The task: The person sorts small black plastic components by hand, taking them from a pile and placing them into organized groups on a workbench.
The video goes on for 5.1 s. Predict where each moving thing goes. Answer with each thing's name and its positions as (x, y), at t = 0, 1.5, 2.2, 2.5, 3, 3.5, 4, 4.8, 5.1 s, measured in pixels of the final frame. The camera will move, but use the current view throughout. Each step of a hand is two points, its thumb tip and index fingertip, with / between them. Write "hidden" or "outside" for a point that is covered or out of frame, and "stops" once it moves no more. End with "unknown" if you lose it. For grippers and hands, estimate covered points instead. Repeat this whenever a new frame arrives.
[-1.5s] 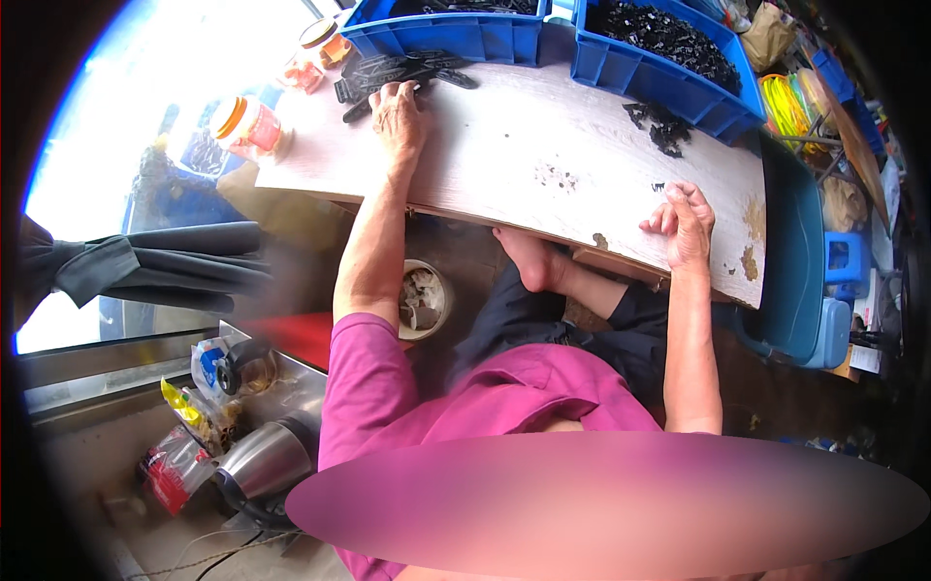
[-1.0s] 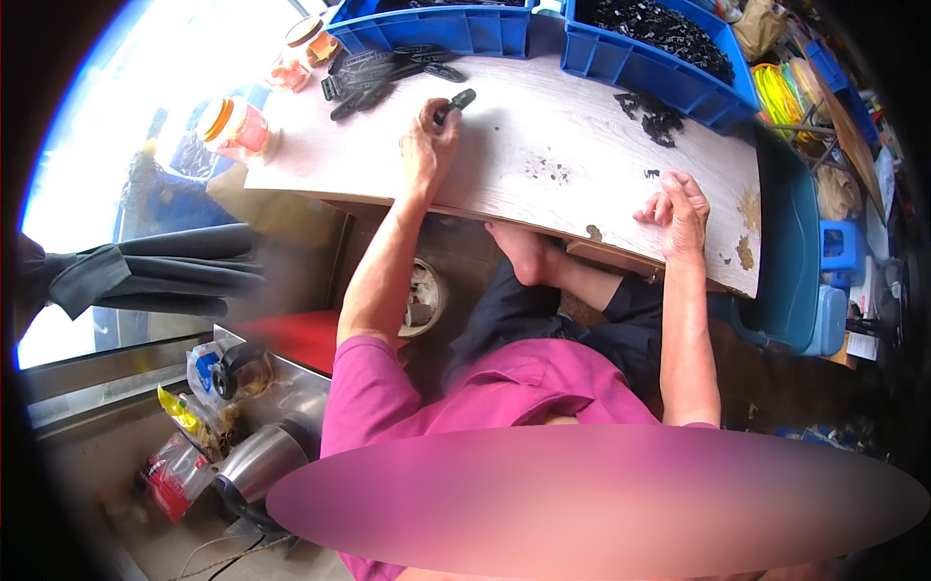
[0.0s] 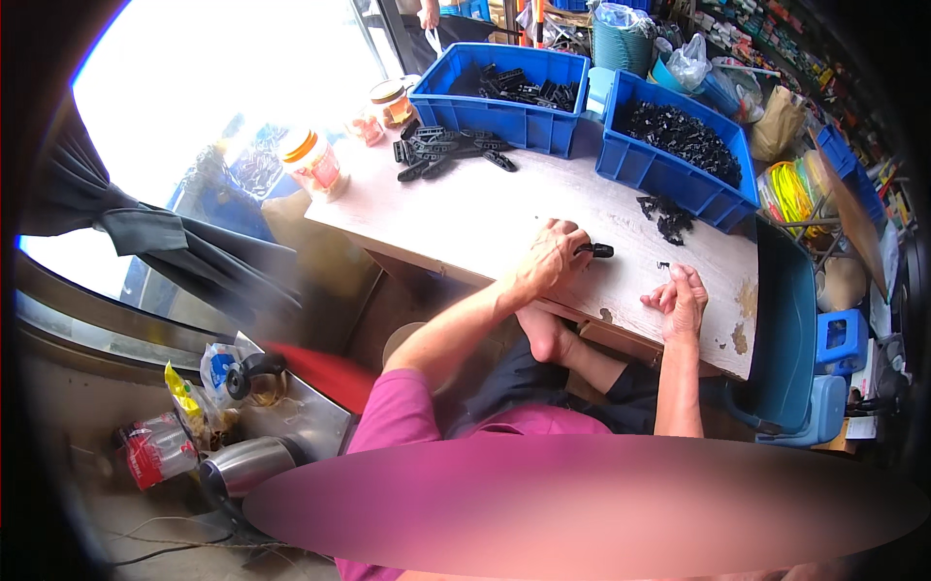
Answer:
long black plastic piece: (594, 250) (637, 274) (637, 272) (638, 274) (639, 274) (733, 279) hidden hidden hidden
small black plastic clip: hidden hidden hidden hidden hidden hidden (636, 204) (644, 261) (644, 261)
left hand: (588, 255)/(586, 242) (634, 263)/(634, 264) (641, 275)/(642, 272) (631, 263)/(632, 264) (635, 263)/(636, 263) (637, 198)/(633, 196) (623, 214)/(623, 207) (594, 237)/(600, 217) (500, 174)/(506, 159)
right hand: (674, 268)/(672, 268) (650, 269)/(648, 271) (653, 275)/(653, 271) (653, 268)/(650, 278) (653, 266)/(644, 284) (748, 283)/(730, 288) (706, 269)/(702, 272) (655, 268)/(653, 268) (654, 264)/(652, 265)

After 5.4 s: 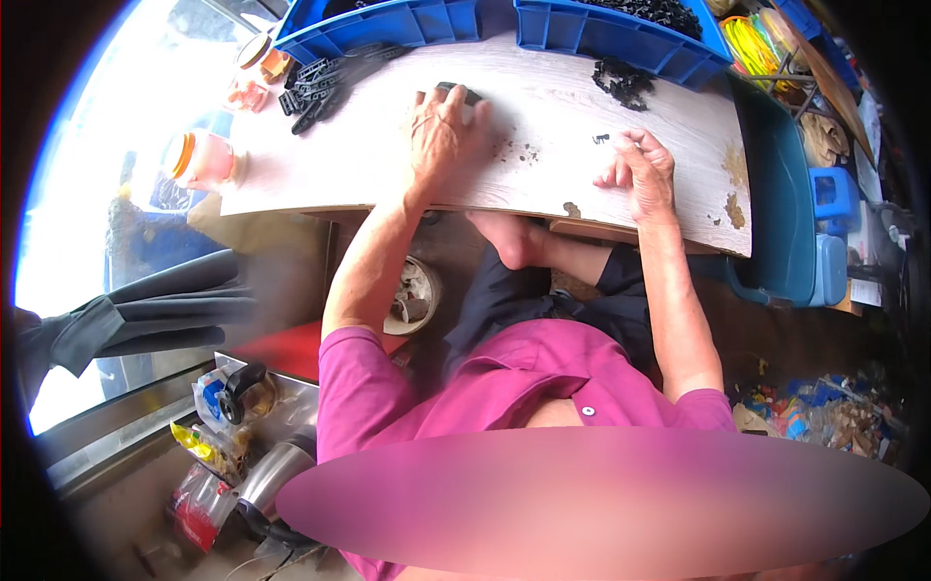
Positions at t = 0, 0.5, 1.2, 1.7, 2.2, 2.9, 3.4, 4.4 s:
long black plastic piece: (460, 93) (507, 104) (596, 145) (599, 149) (635, 138) hidden hidden hidden
left hand: (478, 105)/(463, 91) (498, 112)/(490, 96) (605, 150)/(602, 142) (590, 138)/(590, 141) (485, 108)/(459, 91) (463, 107)/(459, 90) (567, 151)/(564, 128) (576, 124)/(578, 127)
right hand: (618, 138)/(616, 137) (621, 137)/(618, 132) (620, 143)/(618, 139) (608, 137)/(607, 150) (656, 136)/(651, 160) (648, 106)/(653, 103) (641, 111)/(643, 115) (601, 134)/(597, 133)

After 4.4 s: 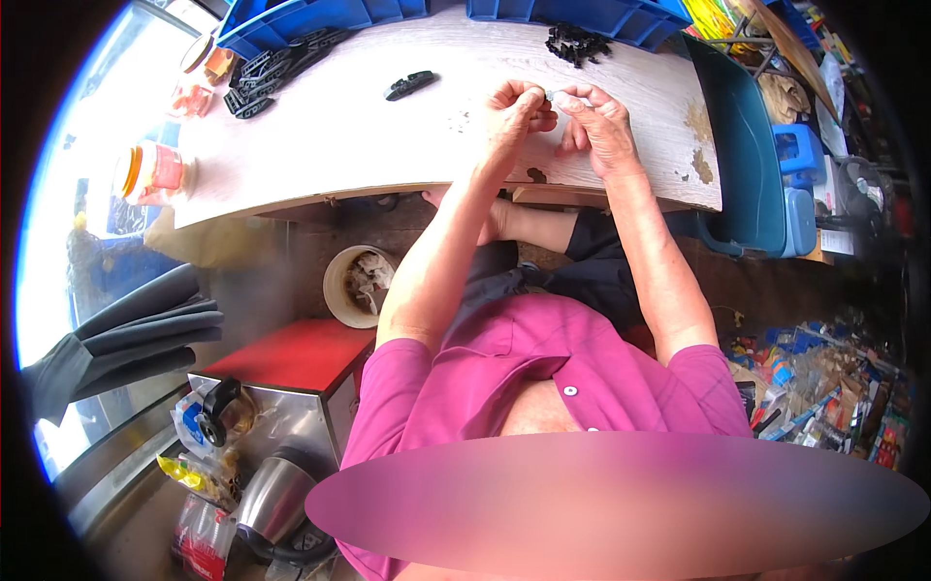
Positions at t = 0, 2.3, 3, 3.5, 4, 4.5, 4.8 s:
long black plastic piece: (410, 84) (552, 120) hidden hidden hidden hidden hidden
left hand: (539, 91)/(540, 94) (530, 107)/(532, 104) (559, 130)/(560, 128) (568, 415)/(594, 396) (619, 393)/(640, 370) (428, 152)/(423, 138) (302, 91)/(266, 86)
right hand: (565, 99)/(561, 99) (573, 111)/(571, 127) (688, 121)/(674, 125) (661, 116)/(653, 121) (659, 117)/(653, 126) (665, 117)/(656, 122) (660, 109)/(652, 114)

